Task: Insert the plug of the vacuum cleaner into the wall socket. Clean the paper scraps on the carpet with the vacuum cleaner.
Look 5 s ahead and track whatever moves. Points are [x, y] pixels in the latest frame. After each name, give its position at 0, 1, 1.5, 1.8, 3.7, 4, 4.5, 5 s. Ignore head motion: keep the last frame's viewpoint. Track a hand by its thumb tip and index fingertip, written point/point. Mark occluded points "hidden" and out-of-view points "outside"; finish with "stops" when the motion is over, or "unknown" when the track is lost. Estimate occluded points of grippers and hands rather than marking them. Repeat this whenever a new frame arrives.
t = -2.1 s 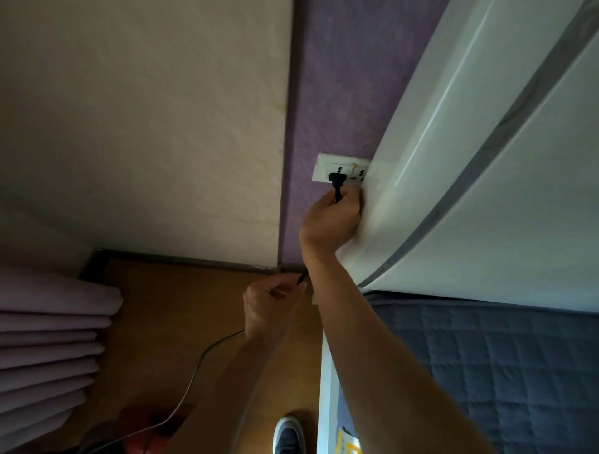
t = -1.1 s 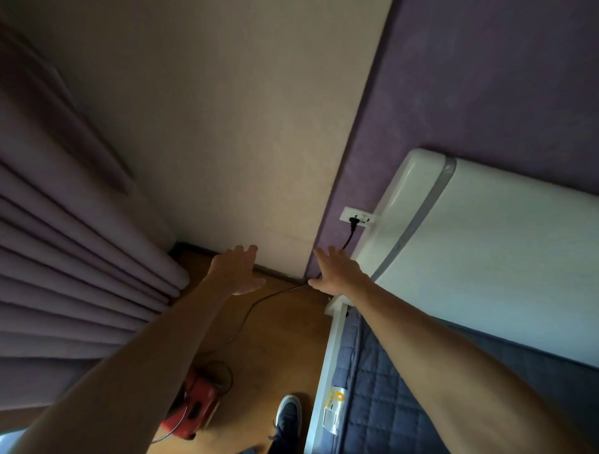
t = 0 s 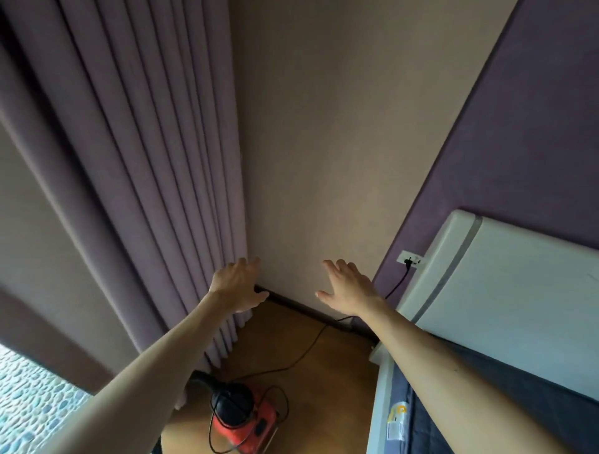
black ribbed vacuum hose with nozzle: [201, 377] [201, 377] [201, 377] [201, 377] outside [247, 442] [199, 437] [152, 427]
left hand: [269, 288]/[258, 256] [232, 444]/[220, 407] outside/[217, 450] outside outside outside outside outside/[196, 451]
right hand: [316, 291]/[325, 261] [282, 437]/[289, 401] outside outside outside outside [245, 443]/[265, 435] [180, 441]/[180, 405]

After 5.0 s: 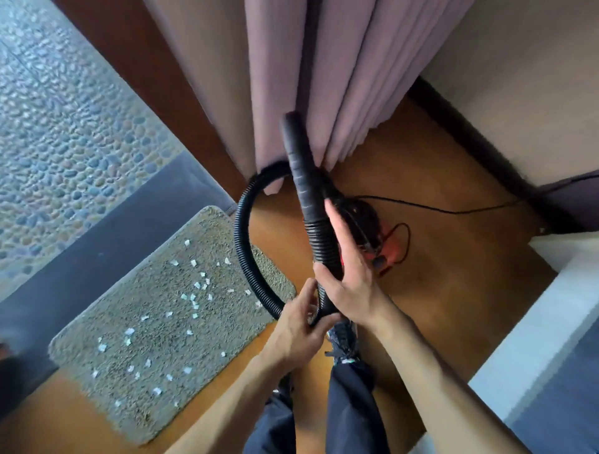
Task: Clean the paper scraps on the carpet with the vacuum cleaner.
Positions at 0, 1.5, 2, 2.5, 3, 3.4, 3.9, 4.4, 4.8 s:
black ribbed vacuum hose with nozzle: [324, 248] [260, 318] [263, 330] [283, 322] [295, 316] [297, 316] [296, 318] [298, 329] [292, 339]
left hand: [343, 313]/[332, 280] [278, 331]/[244, 317] [273, 339]/[245, 324] [301, 326]/[271, 313] [313, 320]/[283, 308] [315, 319]/[286, 308] [314, 323]/[283, 311] [315, 336]/[284, 328] [305, 345]/[275, 339]
right hand: [318, 261]/[325, 204] [231, 316]/[226, 291] [235, 322]/[236, 296] [328, 289]/[330, 296] [354, 263]/[382, 263] [356, 263]/[380, 266] [265, 298]/[262, 283] [276, 323]/[265, 299] [271, 335]/[264, 316]

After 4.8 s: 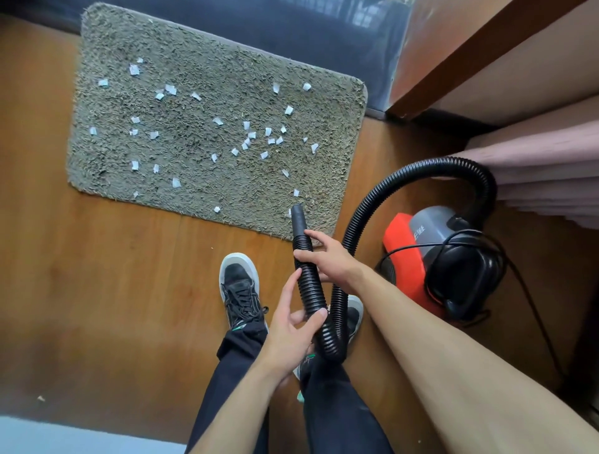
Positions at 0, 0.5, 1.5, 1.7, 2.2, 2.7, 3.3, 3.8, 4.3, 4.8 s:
black ribbed vacuum hose with nozzle: [309, 283] [296, 278] [291, 274] [290, 269] [285, 261] [281, 244] [260, 224] [264, 217] [278, 212] [265, 212]
left hand: [327, 309]/[304, 266] [309, 299]/[288, 261] [301, 297]/[283, 258] [300, 289]/[281, 252] [294, 278]/[276, 240] [289, 261]/[273, 224] [265, 242]/[249, 205] [271, 233]/[254, 199] [285, 227]/[269, 192] [275, 228]/[256, 194]
right hand: [294, 254]/[302, 231] [280, 248]/[292, 232] [278, 246]/[291, 228] [277, 238]/[292, 220] [273, 227]/[287, 208] [270, 214]/[285, 195] [248, 196]/[263, 177] [245, 187]/[262, 170] [262, 183]/[279, 166] [249, 186]/[260, 167]

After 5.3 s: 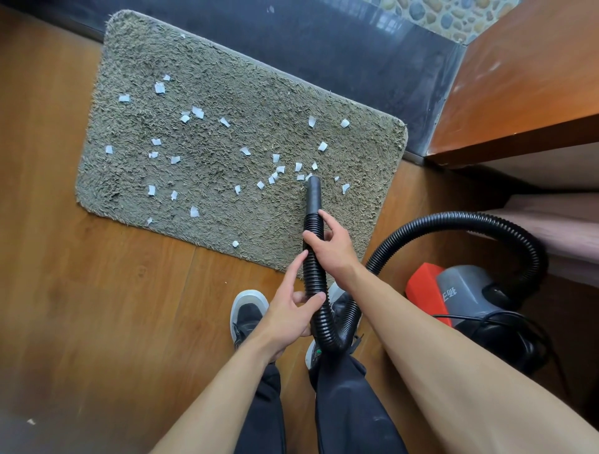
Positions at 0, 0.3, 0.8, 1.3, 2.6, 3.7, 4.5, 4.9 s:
black ribbed vacuum hose with nozzle: [314, 269] [305, 266] [308, 266] [335, 273] [304, 272] [309, 282] [303, 261] [303, 259]
left hand: [325, 292]/[310, 249] [314, 290]/[299, 248] [318, 291]/[304, 248] [345, 296]/[337, 252] [316, 297]/[296, 254] [320, 308]/[303, 263] [313, 283]/[296, 240] [313, 280]/[296, 238]
right hand: [301, 232]/[316, 210] [290, 231]/[304, 207] [295, 231]/[308, 206] [332, 236]/[346, 218] [288, 238]/[300, 213] [298, 247]/[305, 222] [289, 224]/[303, 200] [289, 222]/[300, 199]

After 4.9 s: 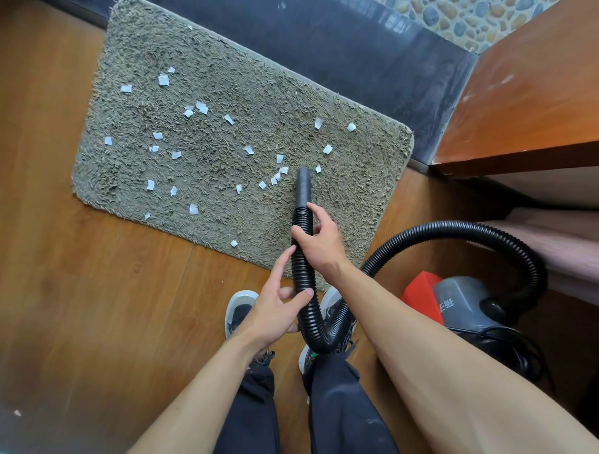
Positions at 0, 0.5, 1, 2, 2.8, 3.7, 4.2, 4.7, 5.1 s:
black ribbed vacuum hose with nozzle: [303, 265] [314, 264] [309, 250] [310, 224] [337, 215] [343, 221] [320, 247] [294, 258] [268, 257]
left hand: [313, 288]/[298, 244] [325, 286]/[312, 240] [317, 270]/[307, 226] [319, 242]/[308, 198] [346, 234]/[342, 189] [355, 237]/[352, 191] [334, 265]/[319, 220] [303, 280]/[289, 236] [275, 278]/[258, 236]
right hand: [291, 227]/[303, 203] [305, 224]/[318, 202] [303, 209]/[315, 188] [302, 183]/[316, 164] [332, 174]/[345, 158] [338, 179]/[349, 162] [307, 208]/[316, 189] [276, 222]/[292, 199] [251, 220]/[267, 194]

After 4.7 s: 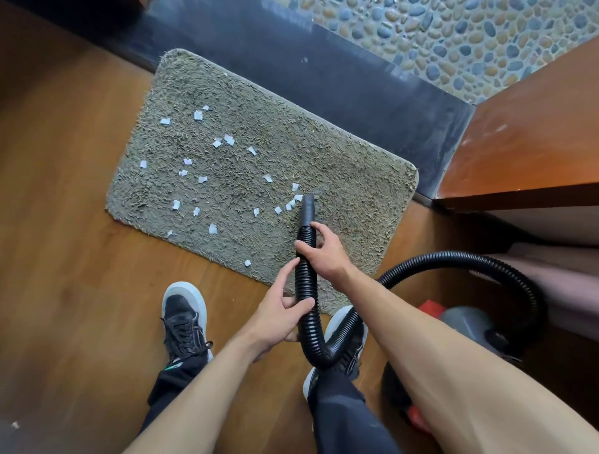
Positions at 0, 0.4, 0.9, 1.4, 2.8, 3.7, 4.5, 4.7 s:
black ribbed vacuum hose with nozzle: [306, 278] [282, 276] [294, 277] [278, 285] [274, 283] [254, 263] [243, 288] [228, 295]
left hand: [314, 298]/[303, 256] [289, 295]/[275, 255] [300, 295]/[289, 255] [283, 304]/[271, 263] [278, 303]/[269, 262] [255, 280]/[242, 242] [242, 307]/[233, 265] [227, 315]/[219, 271]
right hand: [291, 244]/[306, 224] [268, 241]/[283, 218] [285, 241]/[301, 221] [264, 248]/[281, 227] [272, 248]/[285, 230] [249, 228]/[262, 208] [243, 253]/[255, 234] [230, 260]/[245, 241]

